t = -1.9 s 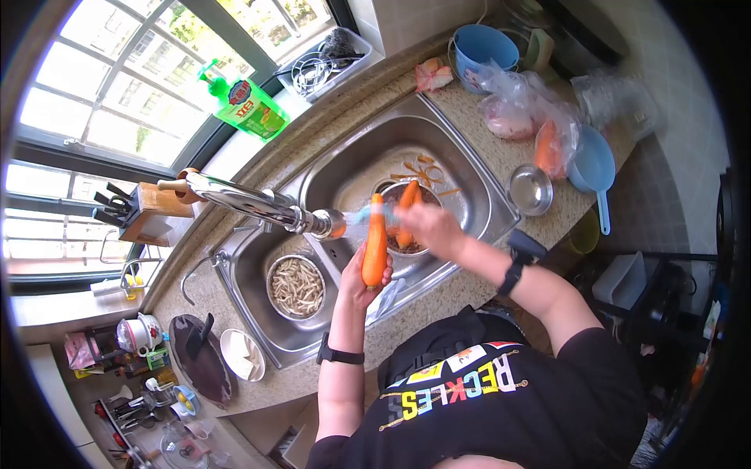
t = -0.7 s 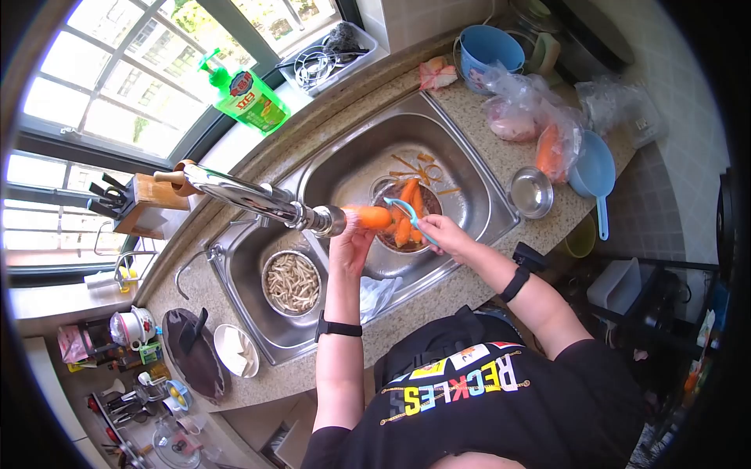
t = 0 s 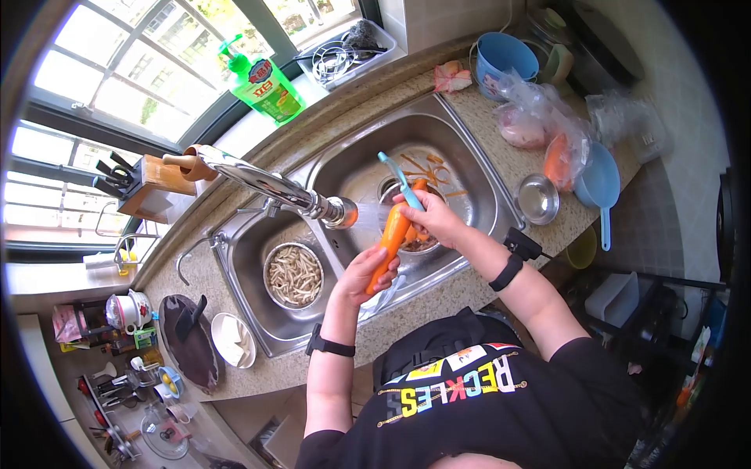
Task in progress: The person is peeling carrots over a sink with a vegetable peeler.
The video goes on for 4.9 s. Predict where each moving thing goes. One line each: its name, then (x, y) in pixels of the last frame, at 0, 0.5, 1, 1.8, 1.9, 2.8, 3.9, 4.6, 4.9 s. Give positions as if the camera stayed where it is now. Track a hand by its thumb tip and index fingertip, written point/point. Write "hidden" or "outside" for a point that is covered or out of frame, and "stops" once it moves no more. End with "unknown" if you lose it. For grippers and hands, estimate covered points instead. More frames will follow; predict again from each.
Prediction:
peeled orange carrot: (390, 244) (389, 237) (385, 236) (379, 238) (379, 240) (376, 234) (375, 238) (374, 239) (382, 238)
light blue vegetable peeler: (401, 183) (423, 214) (422, 194) (407, 189) (391, 218) (425, 181) (394, 202) (402, 194) (419, 196)
left hand: (382, 246)/(396, 246) (393, 257)/(396, 248) (387, 251)/(394, 252) (382, 259)/(372, 243) (382, 258)/(370, 241) (384, 251)/(374, 238) (364, 246)/(383, 252) (367, 245)/(384, 260) (372, 247)/(390, 265)
right hand: (401, 205)/(397, 204) (435, 214)/(438, 211) (436, 202)/(437, 198) (427, 204)/(430, 200) (419, 214)/(421, 210) (438, 193)/(441, 187) (416, 219)/(417, 212) (421, 211)/(422, 202) (432, 203)/(437, 202)

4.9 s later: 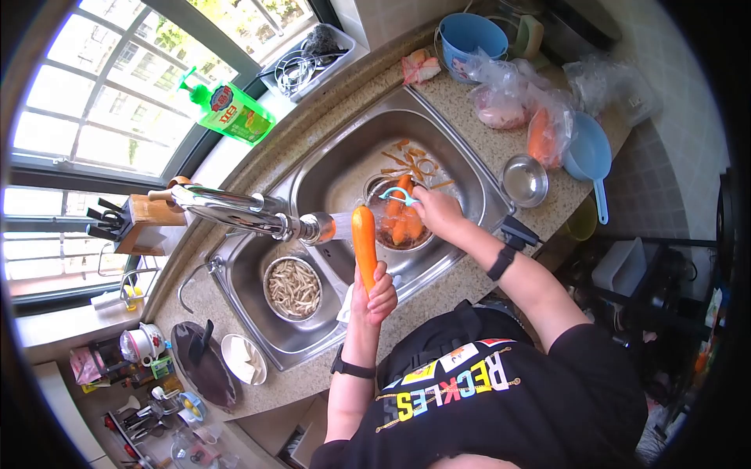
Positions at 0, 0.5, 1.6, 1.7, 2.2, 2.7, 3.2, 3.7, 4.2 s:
peeled orange carrot: (365, 246) (340, 208) (363, 273) (366, 271) (330, 320) (301, 357) (283, 355) (309, 331) (389, 272)
light blue vegetable peeler: (400, 196) (414, 235) hidden hidden hidden hidden hidden (418, 232) (418, 232)
black-handled cleaver: (201, 342) (201, 342) (201, 342) (201, 342) (201, 342) (199, 344) (160, 356) (352, 339) (392, 279)
left hand: (357, 256)/(375, 272) (331, 203)/(347, 203) (373, 286)/(365, 280) (373, 286)/(364, 279) (329, 346)/(318, 326) (304, 363)/(297, 348) (294, 369)/(285, 355) (320, 344)/(315, 323) (410, 281)/(405, 282)
right hand: (414, 202)/(419, 200) (428, 237)/(429, 232) (419, 259)/(420, 250) (405, 281)/(409, 271) (228, 379)/(224, 375) (202, 340)/(198, 333) (181, 366)/(175, 362) (379, 378)/(379, 366) (448, 283)/(432, 272)

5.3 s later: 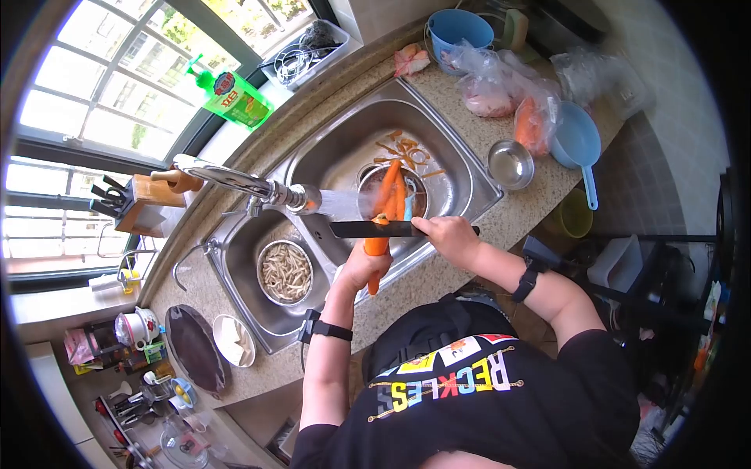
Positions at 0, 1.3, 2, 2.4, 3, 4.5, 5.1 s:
peeled orange carrot: (375, 246) (347, 206) (330, 227) (327, 240) (320, 249) (191, 344) (196, 355)
black-handled cleaver: (381, 229) (404, 198) (377, 209) (365, 205) (338, 200) (339, 271) (386, 208)
left hand: (391, 256)/(386, 251) (321, 189)/(332, 186) (339, 221)/(329, 212) (338, 243)/(322, 227) (331, 249)/(312, 237) (195, 343)/(184, 342) (259, 280)/(257, 273)
right hand: (428, 229)/(418, 221) (433, 221)/(437, 219) (387, 217)/(392, 221) (375, 213)/(378, 214) (339, 201)/(344, 207) (363, 303)/(365, 281) (414, 239)/(413, 220)

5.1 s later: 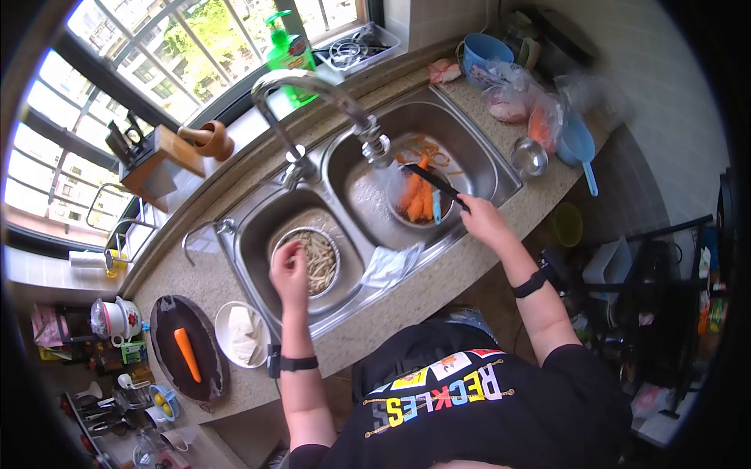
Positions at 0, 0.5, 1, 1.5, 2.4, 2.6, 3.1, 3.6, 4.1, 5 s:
light blue vegetable peeler: (437, 206) (437, 206) (437, 206) (437, 206) (437, 206) (437, 206) (437, 206) (437, 206) (442, 195) (440, 167)
black-handled cleaver: (435, 183) (431, 175) (403, 189) (319, 235) (175, 315) (174, 319) (184, 308) stops
long orange carrot: (414, 182) (414, 182) (414, 182) (414, 182) (414, 182) (414, 182) (414, 182) (414, 182) (416, 177) (398, 172)
left hand: (299, 248)/(298, 240) (379, 185)/(383, 181) (375, 226)/(370, 220) (355, 261)/(356, 250) (277, 346)/(275, 339) (280, 338)/(278, 331) (331, 271)/(334, 263) (391, 192)/(392, 188) (411, 194)/(403, 183) (384, 174)/(400, 173)
right hand: (464, 209)/(461, 193) (460, 189)/(444, 175) (437, 194)/(428, 189) (361, 249)/(343, 239) (186, 307)/(178, 311) (191, 311)/(179, 311) (378, 252)/(372, 242) (446, 191)/(446, 195) (434, 195)/(440, 202) (451, 178)/(451, 182)

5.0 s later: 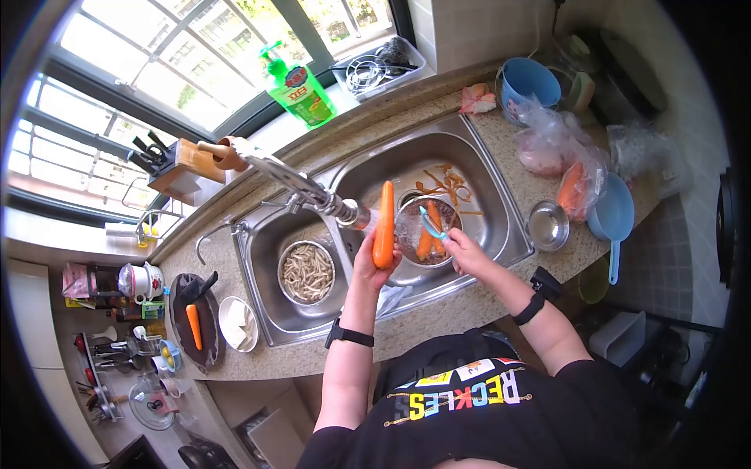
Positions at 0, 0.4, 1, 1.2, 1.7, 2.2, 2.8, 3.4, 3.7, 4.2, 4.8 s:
light blue vegetable peeler: (432, 226) (392, 250) (404, 201) (414, 216) (393, 201) (395, 197) (380, 248) (395, 238) (419, 205) (388, 250) (430, 219)
long orange carrot: (385, 225) (376, 245) (389, 244) (382, 241) (382, 236) (379, 228) (380, 230) (381, 236) (392, 248) (379, 236) (378, 240)
left hand: (372, 223)/(390, 224) (363, 240)/(384, 243) (373, 242)/(395, 246) (369, 239)/(390, 242) (287, 214)/(280, 212) (331, 227)/(319, 218) (365, 241)/(386, 245) (362, 247)/(378, 243) (369, 258)/(385, 262) (364, 245)/(387, 246) (364, 248)/(382, 251)
right hand: (442, 239)/(444, 242) (404, 261)/(407, 249) (419, 216)/(425, 213) (416, 222)/(425, 225) (383, 215)/(387, 218) (380, 210)/(388, 212) (402, 259)/(400, 246) (412, 254)/(418, 248) (436, 216)/(435, 207) (412, 263)/(409, 248) (439, 235)/(445, 231)

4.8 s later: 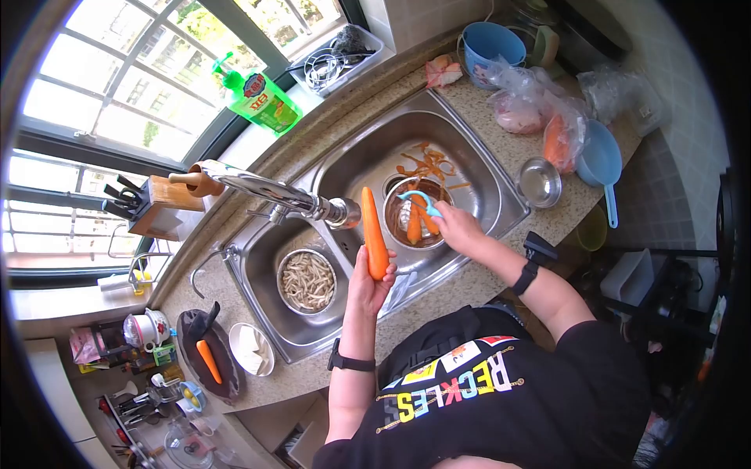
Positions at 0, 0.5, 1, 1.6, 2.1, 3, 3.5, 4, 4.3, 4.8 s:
light blue vegetable peeler: (421, 200) (425, 189) (390, 259) (414, 208) (434, 234) (423, 189) (432, 204) (393, 263) (435, 216) (390, 264)
long orange carrot: (373, 233) (387, 241) (386, 237) (385, 241) (389, 245) (384, 246) (395, 249) (385, 244) (400, 255) (388, 248)
left hand: (360, 244)/(380, 244) (369, 254)/(380, 247) (374, 248)/(393, 243) (369, 247)/(387, 246) (373, 255)/(394, 256) (370, 253)/(391, 244) (378, 256)/(401, 256) (370, 250)/(390, 250) (383, 260)/(404, 265) (374, 255)/(394, 254)
right hand: (434, 215)/(438, 209) (428, 191)/(427, 191) (416, 259)/(410, 244) (434, 230)/(434, 221) (444, 234)/(450, 230) (438, 209)/(440, 204) (445, 210)/(447, 204) (420, 269)/(414, 253) (448, 210)/(447, 207) (417, 269)/(412, 255)

